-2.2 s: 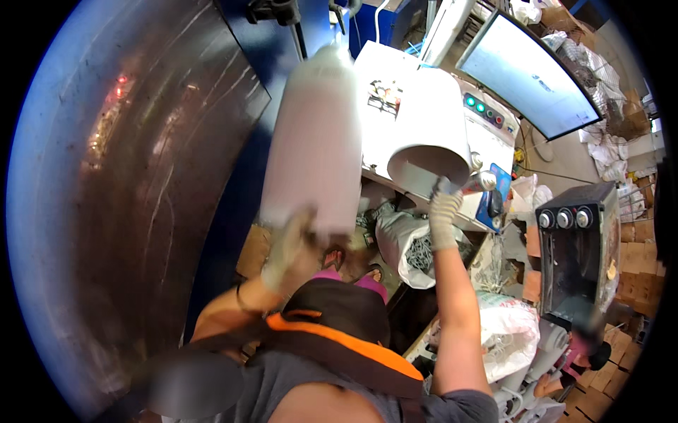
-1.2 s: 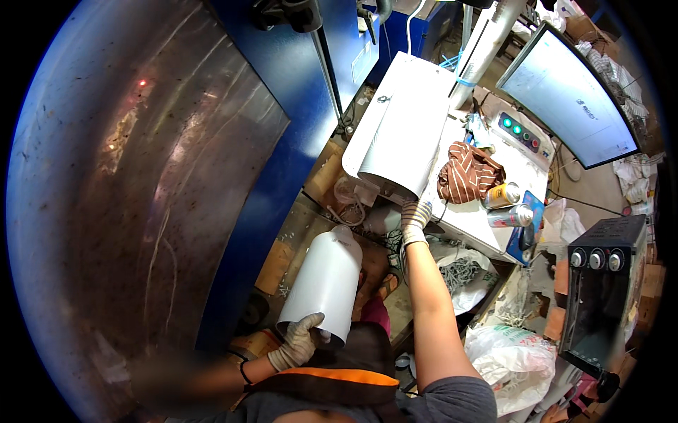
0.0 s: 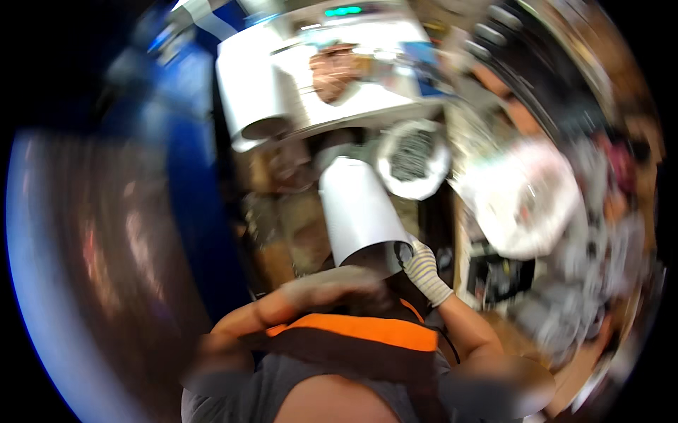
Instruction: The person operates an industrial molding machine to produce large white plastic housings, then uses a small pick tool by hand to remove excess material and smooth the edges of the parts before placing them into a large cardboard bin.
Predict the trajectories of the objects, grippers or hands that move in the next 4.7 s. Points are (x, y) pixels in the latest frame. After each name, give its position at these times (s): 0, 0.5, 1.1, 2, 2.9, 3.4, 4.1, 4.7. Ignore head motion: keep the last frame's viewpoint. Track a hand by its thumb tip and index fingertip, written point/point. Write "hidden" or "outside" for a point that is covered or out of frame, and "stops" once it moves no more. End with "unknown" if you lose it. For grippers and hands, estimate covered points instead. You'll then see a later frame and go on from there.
white plastic housing: (362, 217) (516, 261) (558, 274) (562, 255) (558, 257) (557, 249) (631, 201) (593, 175)
gray U-shaped handle: hidden hidden (503, 363) (602, 236) (578, 203) (564, 190) hidden (627, 158)
left hand: (367, 262)/(374, 274) (581, 206)/(571, 180) (568, 269)/(575, 254) (550, 265)/(565, 247) (555, 225)/(555, 227) (554, 217)/(553, 222) (587, 178)/(590, 168) (435, 252)/(428, 247)
right hand: (397, 252)/(400, 238) (493, 347)/(499, 342) (506, 364)/(506, 360) (586, 274)/(579, 267) (557, 274)/(576, 262) (569, 264)/(578, 269) (642, 221)/(647, 223) (607, 168)/(611, 175)

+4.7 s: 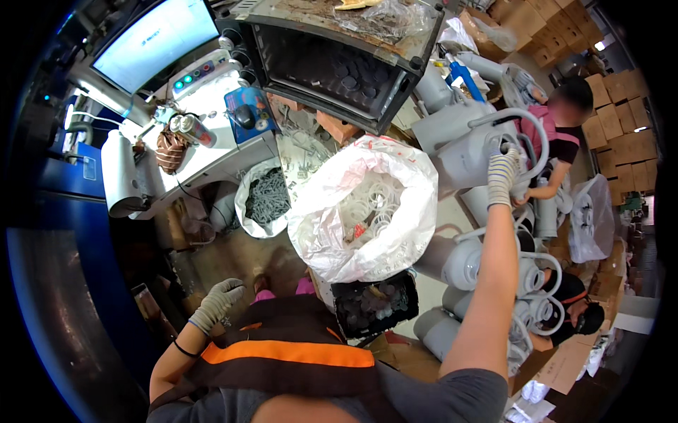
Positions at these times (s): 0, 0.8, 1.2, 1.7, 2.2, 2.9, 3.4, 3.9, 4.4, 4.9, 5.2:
white plastic housing: (474, 159) hidden hidden hidden hidden hidden hidden hidden (456, 170) stops
white plastic housing: hidden hidden hidden hidden hidden hidden (33, 299) (110, 232) (105, 221) (138, 238) (159, 234)
gray U-shaped handle: (527, 116) hidden hidden hidden hidden hidden hidden hidden hidden (506, 137) (506, 137)
blue sliding machine door with window: (69, 312) (69, 312) (47, 331) hidden outside outside outside (38, 316) (34, 234) stops
small red-handled cutter: (355, 233) (355, 233) hidden hidden hidden hidden hidden hidden hidden (329, 224) (360, 215)
plastic sprue offcut: hidden hidden hidden hidden hidden hidden (24, 231) (116, 200) (123, 203) (161, 249) (197, 240)
left hand: (241, 290)/(242, 285) (82, 257)/(74, 244) unknown
right hand: (495, 141)/(506, 148) (429, 145)/(444, 137) (87, 361)/(80, 339) unknown

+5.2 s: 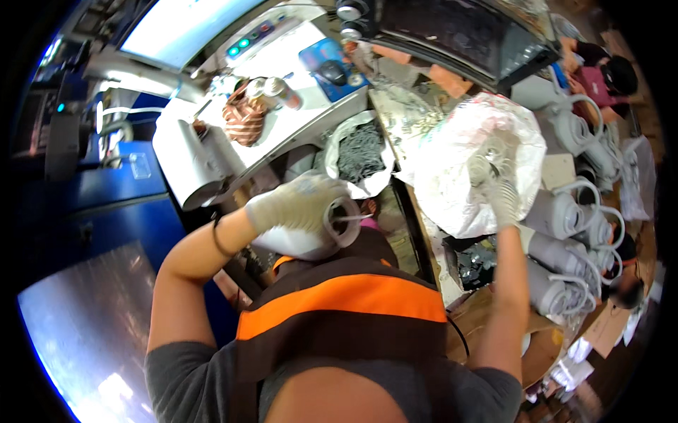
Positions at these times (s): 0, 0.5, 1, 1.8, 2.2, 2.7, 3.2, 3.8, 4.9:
white plastic housing: (307, 224) (327, 221) (306, 196) (360, 115) (376, 110) (460, 151) (476, 166) (454, 167) (286, 136)
small red-handled cutter: (492, 172) (407, 209) (407, 238) (395, 196) (468, 194) (484, 186) stops
plastic sprue offcut: (344, 219) (390, 225) (388, 241) hidden hidden hidden hidden hidden hidden
left hand: (331, 239)/(350, 207) (362, 236)/(385, 229) (361, 247)/(381, 219) (388, 176)/(398, 156) (382, 149)/(386, 116) (434, 185)/(434, 157) (463, 194)/(469, 185) (479, 213)/(468, 202) (267, 140)/(257, 138)
right hand: (486, 180)/(496, 171) (422, 212)/(419, 203) (406, 246)/(416, 239) (390, 188)/(386, 208) (467, 185)/(465, 197) (495, 150)/(493, 152) (510, 165)/(519, 151) (494, 171)/(507, 166) (461, 41)/(469, 41)

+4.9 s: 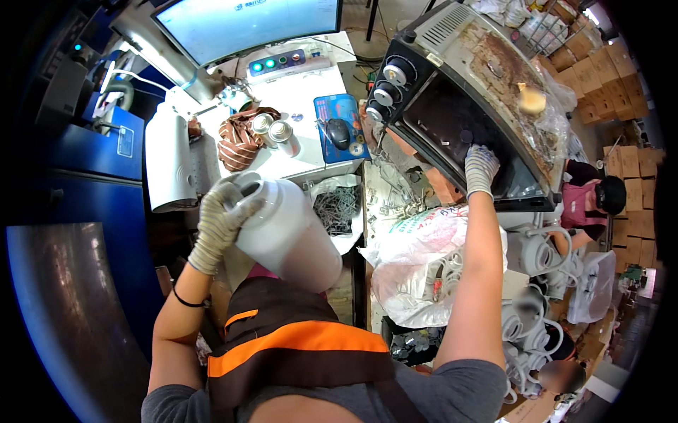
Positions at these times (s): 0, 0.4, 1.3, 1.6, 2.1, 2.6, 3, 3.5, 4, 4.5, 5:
white plastic housing: (284, 231) (276, 218) (302, 243) (296, 248) (269, 271) (265, 272) (266, 274) (270, 268) (266, 265) (260, 255) (232, 244)
small gray disc: (474, 149) (405, 224) (322, 313) (326, 316) (331, 306) (333, 309) (328, 310) (331, 309) (348, 299) (338, 296) hidden
left hand: (260, 203)/(250, 192) (246, 130)/(254, 106) (296, 132)/(297, 138) (288, 133)/(303, 134) (261, 127)/(287, 123) (201, 115)/(261, 103) (212, 124)/(267, 124) (226, 122)/(267, 122) (236, 121)/(256, 110) (209, 110)/(250, 98) (187, 185)/(196, 184)
right hand: (470, 148)/(477, 149) (415, 223)/(412, 210) (327, 309)/(328, 307) (330, 311)/(335, 311) (332, 305)/(335, 300) (340, 309)/(333, 297) (330, 316)/(334, 306) (328, 320)/(331, 301) (345, 293)/(343, 290) (340, 297)/(335, 293) (340, 267)/(349, 243)

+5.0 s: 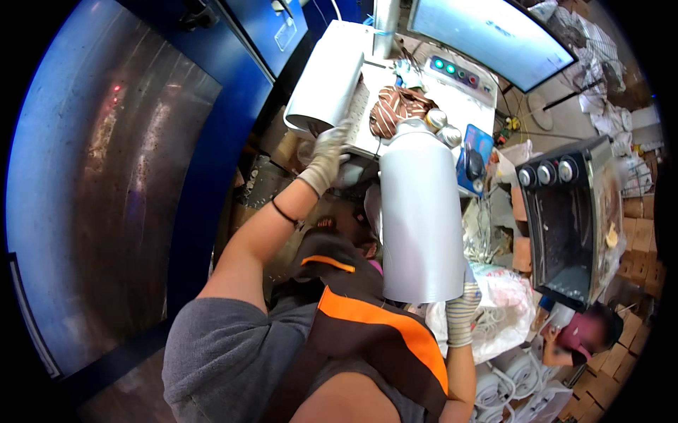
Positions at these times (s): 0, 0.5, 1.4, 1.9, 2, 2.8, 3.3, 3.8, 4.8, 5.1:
white plastic housing: (326, 82) (271, 105) (261, 209) (263, 219) (266, 220) (436, 322) (467, 358) (471, 379) (474, 373) (479, 377)
white plastic housing: (422, 211) (379, 83) (330, 85) (321, 81) (337, 87) stops
gray U-shaped handle: hidden hidden hidden hidden hidden hidden (377, 395) outside (522, 369) (522, 357)
left hand: (345, 117)/(350, 122) (273, 169)/(266, 150) (258, 228)/(261, 231) (264, 227)/(270, 230) (267, 224)/(274, 227) (508, 315)/(511, 304) (474, 377)/(499, 364) (476, 394)/(494, 382) (461, 379)/(485, 374) (464, 385)/(491, 381)
right hand: (449, 273)/(464, 258) (409, 142)/(417, 137) (350, 148)/(362, 134) (347, 143)/(363, 127) (334, 165)/(353, 148) (380, 403)/(392, 402) (369, 388)/(368, 383) outside (487, 386)/(482, 376) (492, 375)/(484, 365)

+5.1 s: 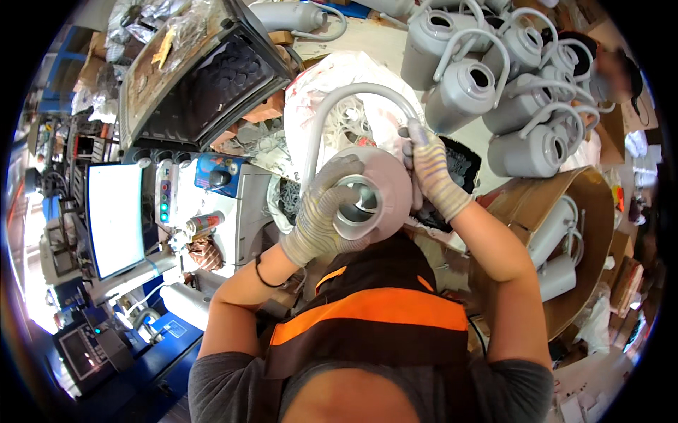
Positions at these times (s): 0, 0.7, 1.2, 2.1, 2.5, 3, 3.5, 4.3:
white plastic housing: (366, 196) (363, 293) (325, 307) (310, 278) (305, 138) (360, 26) (339, 32) (339, 32)
gray U-shaped handle: (358, 89) (253, 173) (218, 220) (195, 188) outside outside outside outside
left hand: (369, 228)/(353, 188) (338, 153)/(339, 174) (286, 179)/(292, 203) (304, 205)/(324, 191) (282, 177)/(219, 131) (301, 350)/(304, 351) (311, 351)/(313, 351) outside
right hand: (412, 119)/(405, 131) (457, 316)/(489, 278) (443, 297)/(469, 262) (405, 262)/(434, 245) (408, 98)/(449, 86) (366, 2)/outside (356, 22)/(355, 13) (207, 78)/(214, 58)

